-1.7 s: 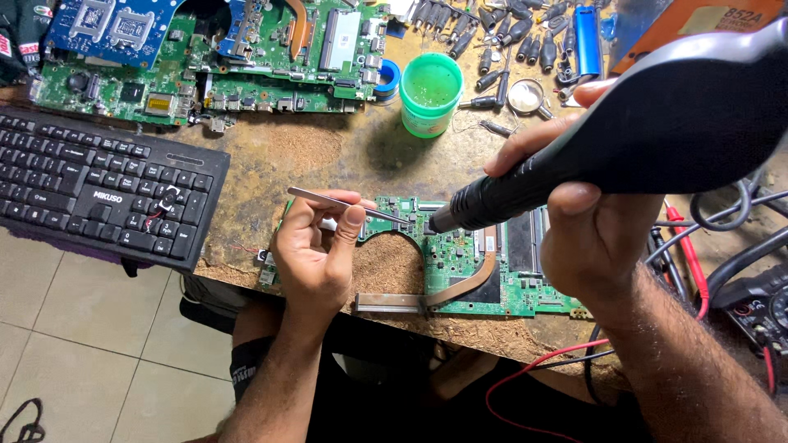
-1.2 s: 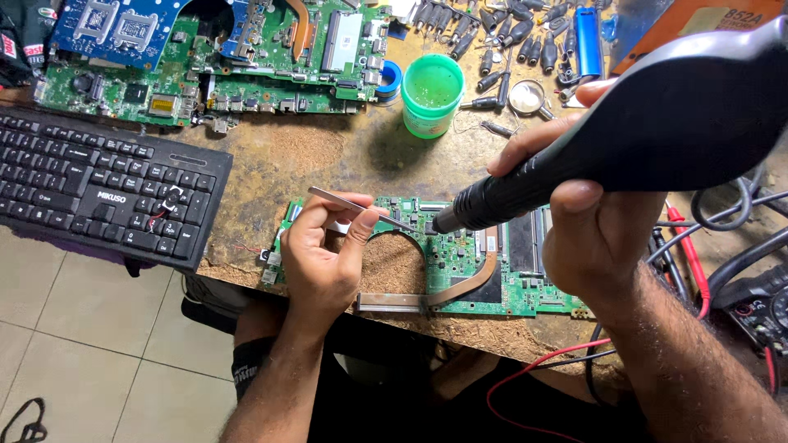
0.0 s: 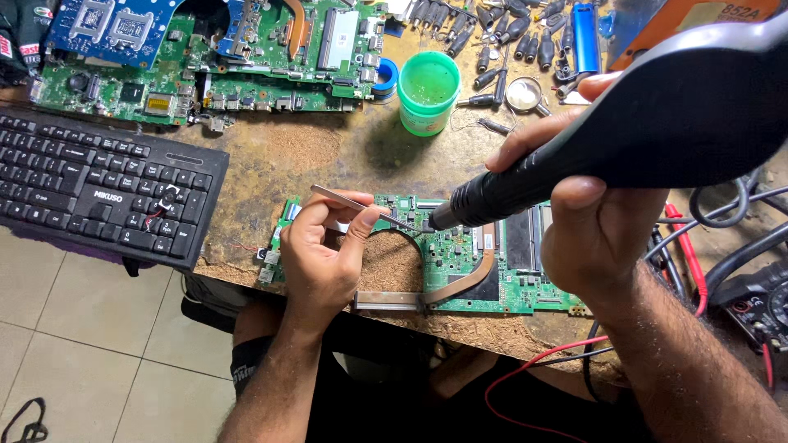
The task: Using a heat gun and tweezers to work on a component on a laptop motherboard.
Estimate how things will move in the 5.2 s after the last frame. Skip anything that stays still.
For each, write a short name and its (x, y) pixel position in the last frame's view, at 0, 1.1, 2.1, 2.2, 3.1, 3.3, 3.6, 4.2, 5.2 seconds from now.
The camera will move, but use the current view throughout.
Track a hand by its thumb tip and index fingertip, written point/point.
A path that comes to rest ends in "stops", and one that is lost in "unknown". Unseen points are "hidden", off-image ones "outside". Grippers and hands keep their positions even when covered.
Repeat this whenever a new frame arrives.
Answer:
black heat gun: (625, 135) (620, 131) (610, 139) (609, 140) (616, 135) (615, 134) (619, 132) (624, 133) (627, 135)
metal tweezers: (364, 208) (353, 206) (345, 208) (348, 208) (354, 209) (355, 210) (359, 210) stops
left hand: (376, 209)/(372, 207) (365, 205)/(360, 203) (353, 206)/(349, 201) (356, 207)/(351, 201) (365, 210)/(361, 206) (367, 210)/(364, 208) (369, 210)/(366, 208) (373, 211)/(370, 209) (377, 212)/(373, 211)
right hand: (580, 185)/(514, 161) (576, 183)/(547, 111) (563, 194)/(513, 141) (561, 193)/(510, 147) (568, 185)/(531, 125) (570, 186)/(515, 148) (572, 185)/(511, 157) (573, 186)/(525, 134) (580, 190)/(523, 138)

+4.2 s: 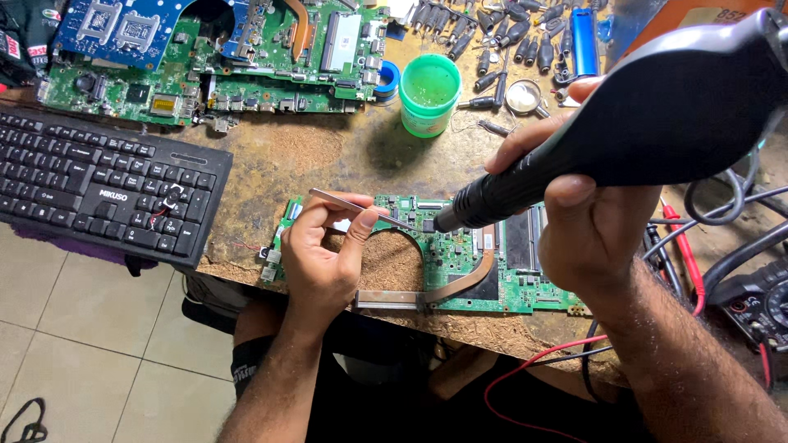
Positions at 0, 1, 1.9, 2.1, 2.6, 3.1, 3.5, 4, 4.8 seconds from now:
black heat gun: (619, 133) (622, 135) (624, 136) (623, 136) (612, 136) (600, 139) (601, 141) (602, 143) (611, 137)
right hand: (570, 184)/(524, 135) (577, 187)/(522, 139) (578, 187)/(514, 158) (578, 186)/(532, 131) (562, 185)/(516, 140) (549, 193)/(532, 125) (550, 192)/(543, 116) (554, 196)/(530, 128) (561, 184)/(507, 161)

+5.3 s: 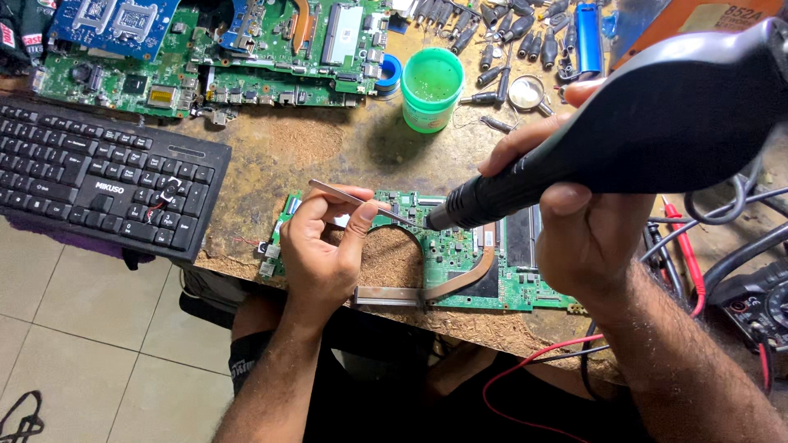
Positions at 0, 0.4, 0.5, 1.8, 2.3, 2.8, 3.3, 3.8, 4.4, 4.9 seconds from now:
black heat gun: (614, 140) (619, 132) (618, 132) (624, 134) (625, 133) (632, 130) stops
right hand: (566, 190)/(521, 136) (572, 183)/(517, 145) (571, 180)/(522, 139) (575, 185)/(511, 158) (575, 187)/(515, 153) (587, 184)/(520, 151) (585, 183)/(526, 140) (588, 180)/(525, 146) (594, 180)/(522, 151) (591, 185)/(540, 134)

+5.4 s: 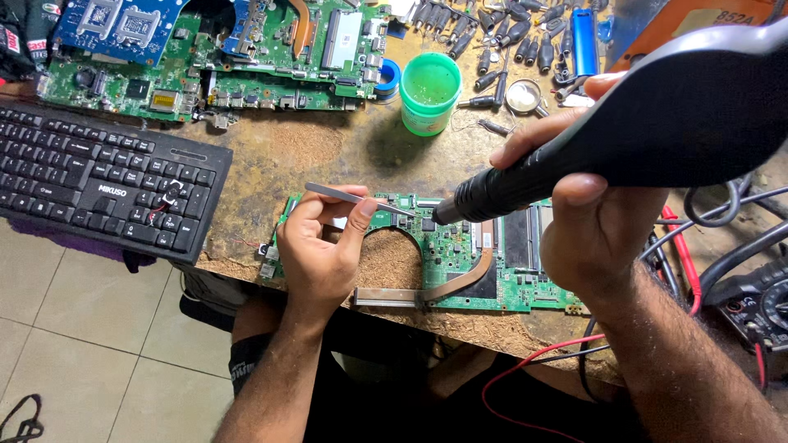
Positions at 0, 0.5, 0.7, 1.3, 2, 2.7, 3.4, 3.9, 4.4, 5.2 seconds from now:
black heat gun: (628, 134) (624, 132) (624, 131) (681, 141) (660, 145) (656, 146) (658, 144) (631, 145) stops
metal tweezers: (361, 201) (366, 206) (368, 207) (371, 211) (396, 218) (399, 218) (394, 216) (389, 208) stops
left hand: (372, 201)/(364, 197) (376, 207)/(372, 203) (379, 209)/(375, 205) (380, 212)/(377, 210) (407, 223)/(407, 214) (408, 224)/(408, 213) (405, 220)/(402, 210) (401, 213)/(400, 204) stops
right hand: (582, 186)/(515, 158) (577, 184)/(539, 122) (581, 184)/(514, 163) (745, 167)/(709, 82) (735, 169)/(695, 81) (725, 165)/(689, 84) (722, 159)/(680, 77) (667, 161)/(654, 90) (654, 163)/(646, 94) (659, 155)/(649, 91)

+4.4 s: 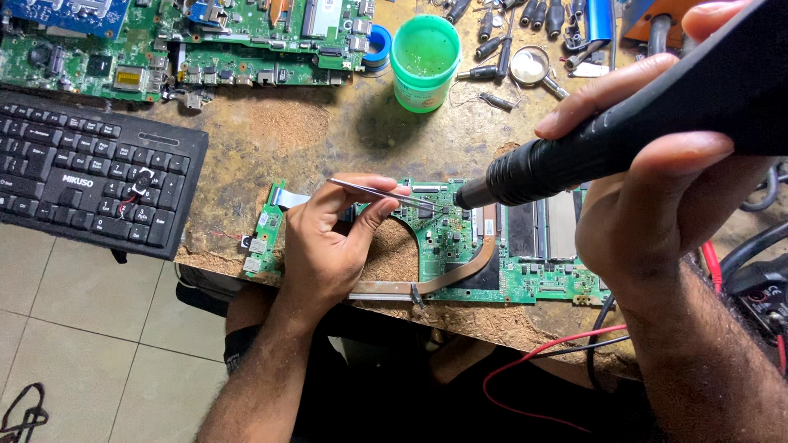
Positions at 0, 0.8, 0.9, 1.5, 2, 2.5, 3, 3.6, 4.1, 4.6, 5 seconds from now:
black heat gun: (662, 121) (665, 121) (667, 121) (670, 118) (667, 117) (667, 115) (665, 115) (667, 114) (676, 111) (681, 110) (671, 108)
right hand: (710, 143)/(690, 54) (716, 132)/(695, 51) (710, 132)/(693, 52) (716, 149)/(704, 59) (711, 148)/(696, 51) (708, 141)/(684, 52) (699, 133)/(678, 53) (703, 144)/(687, 49) (706, 140)/(680, 51) (689, 141)/(672, 50) (668, 140)/(662, 47)

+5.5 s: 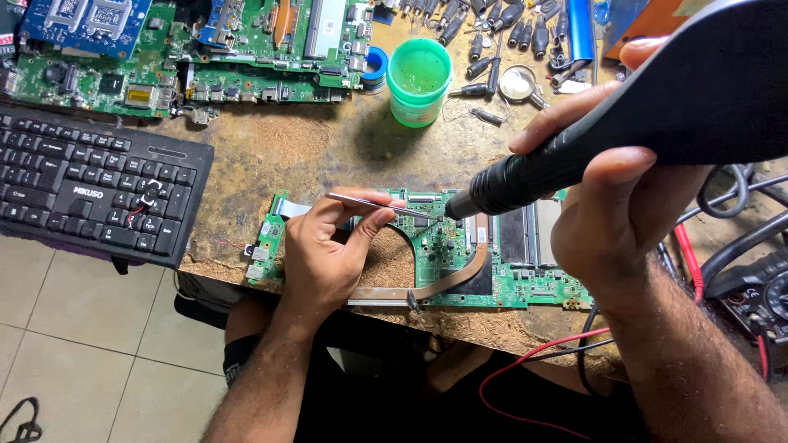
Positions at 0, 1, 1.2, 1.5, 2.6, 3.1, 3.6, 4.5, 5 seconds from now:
black heat gun: (630, 126) (636, 125) (637, 125) (644, 122) (645, 127) (647, 127) (675, 113) (667, 112) (667, 110)
metal tweezers: (379, 207) (376, 213) (376, 213) (378, 214) (382, 214) (382, 217) (388, 199) (401, 205) (400, 204)
left hand: (390, 211)/(390, 204) (388, 216)/(389, 211) (387, 218)/(388, 213) (388, 218)/(390, 213) (391, 221)/(391, 213) (393, 219)/(396, 214) (396, 205)/(397, 198) (406, 208)/(406, 199) (406, 208)/(406, 199)
right hand: (628, 156)/(628, 74) (643, 151)/(624, 74) (645, 153)/(628, 73) (656, 150)/(641, 72) (650, 152)/(634, 69) (653, 151)/(635, 67) (694, 137)/(675, 57) (682, 134)/(660, 48) (689, 138)/(661, 60)

